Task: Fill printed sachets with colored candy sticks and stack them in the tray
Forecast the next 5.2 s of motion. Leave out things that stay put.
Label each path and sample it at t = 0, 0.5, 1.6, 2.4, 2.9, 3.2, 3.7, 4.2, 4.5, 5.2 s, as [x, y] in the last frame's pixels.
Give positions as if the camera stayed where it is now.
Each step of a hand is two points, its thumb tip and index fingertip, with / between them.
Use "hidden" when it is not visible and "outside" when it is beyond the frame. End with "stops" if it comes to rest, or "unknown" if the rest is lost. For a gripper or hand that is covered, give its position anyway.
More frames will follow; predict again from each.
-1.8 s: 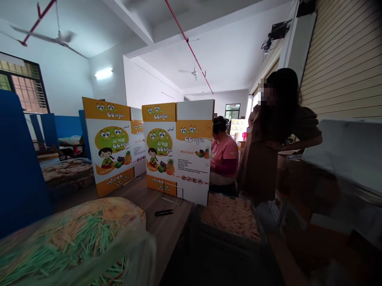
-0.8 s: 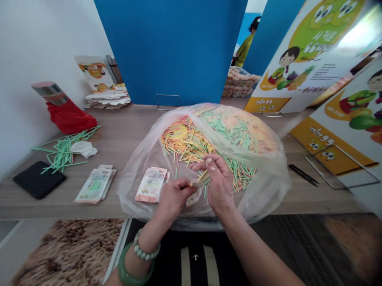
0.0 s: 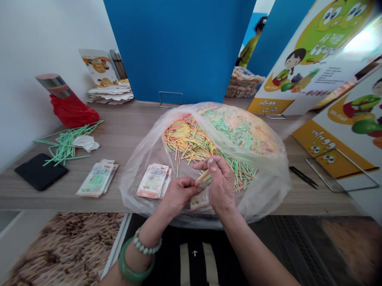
printed clear sachet: [199, 199] [196, 190] [195, 184] [111, 172] [108, 179] stops
printed clear sachet: [153, 180] [153, 180] [153, 180] [153, 180] [148, 185] [159, 187] [196, 211] [193, 220] [192, 221] [196, 206]
left hand: [205, 189]/[196, 193] [203, 182]/[203, 184] [197, 178]/[198, 172] [108, 168]/[105, 162] [138, 176]/[141, 176] [164, 182]/[166, 178] [192, 209]/[200, 212] [191, 219]/[196, 226] [191, 221]/[197, 225] [193, 208]/[201, 210]
right hand: [212, 159]/[205, 163] [199, 168]/[191, 172] [198, 180]/[198, 180] [148, 190]/[150, 181] [152, 184]/[151, 183] [163, 189]/[157, 183] [211, 194]/[207, 198] [191, 184]/[185, 189] [186, 167]/[179, 166] [195, 163]/[197, 157]

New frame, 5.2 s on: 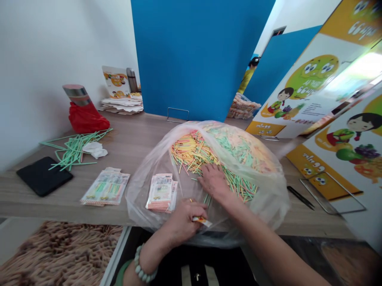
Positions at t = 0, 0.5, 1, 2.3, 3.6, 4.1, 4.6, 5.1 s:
printed clear sachet: [202, 222] [202, 224] [203, 224] [202, 193] [201, 199] [204, 223] [192, 196] [184, 195]
bunch of colored candy sticks: hidden hidden hidden [209, 182] [217, 186] [218, 180] [208, 187] [196, 195]
left hand: [201, 224]/[209, 225] [206, 227]/[207, 228] [206, 228]/[208, 227] [209, 195]/[212, 197] [203, 204]/[209, 202] [200, 222]/[203, 227] [196, 197]/[198, 191] [191, 198]/[193, 192]
right hand: [201, 177]/[203, 171] [204, 169]/[203, 167] unknown

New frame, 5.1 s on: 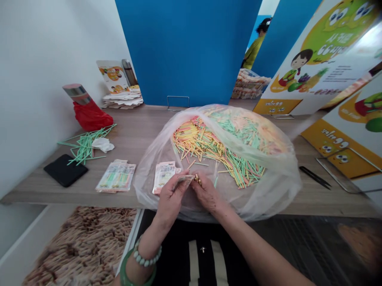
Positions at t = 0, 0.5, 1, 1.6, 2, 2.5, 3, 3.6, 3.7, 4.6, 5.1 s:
printed clear sachet: [186, 180] [179, 180] [196, 185] [196, 191] [192, 189] [195, 191] [194, 193] [198, 192] [203, 192] [196, 189] [165, 194]
bunch of colored candy sticks: [198, 180] [195, 184] [207, 181] [207, 181] [217, 180] [202, 176] [202, 178] [200, 181] [203, 184] hidden hidden
left hand: [191, 183]/[194, 177] [186, 179]/[187, 174] [199, 180]/[201, 182] [199, 186]/[198, 192] [196, 187]/[188, 194] [200, 191]/[193, 196] [200, 188]/[195, 196] [205, 187]/[201, 195] [209, 184]/[206, 191] [200, 186]/[202, 184] [169, 187]/[174, 190]
right hand: [190, 181]/[187, 181] [194, 183]/[191, 184] [203, 178]/[202, 183] [202, 181]/[203, 188] [215, 168]/[215, 172] [202, 165]/[202, 170] [204, 169]/[201, 174] [200, 172]/[198, 177] [200, 171]/[197, 176] [203, 183]/[204, 183] [170, 195]/[170, 197]

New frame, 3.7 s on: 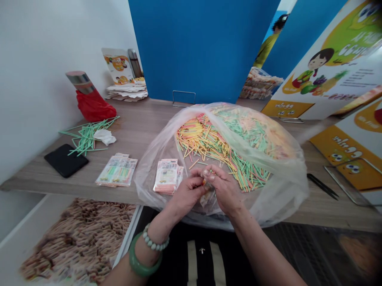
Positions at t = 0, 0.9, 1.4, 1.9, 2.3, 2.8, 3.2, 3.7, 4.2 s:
printed clear sachet: [207, 194] [202, 189] [172, 192] [126, 171] [131, 176] stops
printed clear sachet: [166, 175] [166, 175] [166, 175] [166, 175] [166, 175] [173, 167] [189, 187] [218, 210] [216, 217]
left hand: [213, 186]/[209, 193] [203, 187]/[205, 185] [172, 187]/[177, 189] [119, 160]/[122, 165] [135, 171]/[138, 170] [160, 187]/[159, 181] [190, 186]/[188, 195] [216, 204]/[208, 213] [211, 210]/[212, 218]
right hand: [205, 171]/[201, 176] [206, 184]/[208, 184] [172, 195]/[172, 196] [168, 179]/[169, 177] [170, 175]/[172, 172] [175, 172]/[171, 175] [210, 188]/[206, 180] [236, 177]/[238, 178] [230, 182]/[227, 182]

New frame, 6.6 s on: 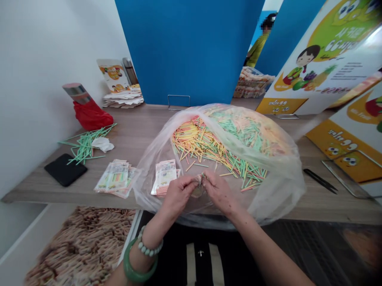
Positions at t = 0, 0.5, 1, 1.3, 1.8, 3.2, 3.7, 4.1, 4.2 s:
bunch of colored candy sticks: [204, 181] [210, 177] [218, 168] [208, 172] [208, 176] hidden hidden hidden hidden
left hand: [199, 183]/[200, 189] [196, 182]/[192, 188] [201, 187]/[193, 193] [205, 192]/[197, 197] [204, 188]/[202, 194] unknown
right hand: [203, 178]/[206, 185] [205, 176]/[204, 178] [222, 155]/[220, 159] [208, 165]/[206, 170] [208, 169]/[205, 175] unknown

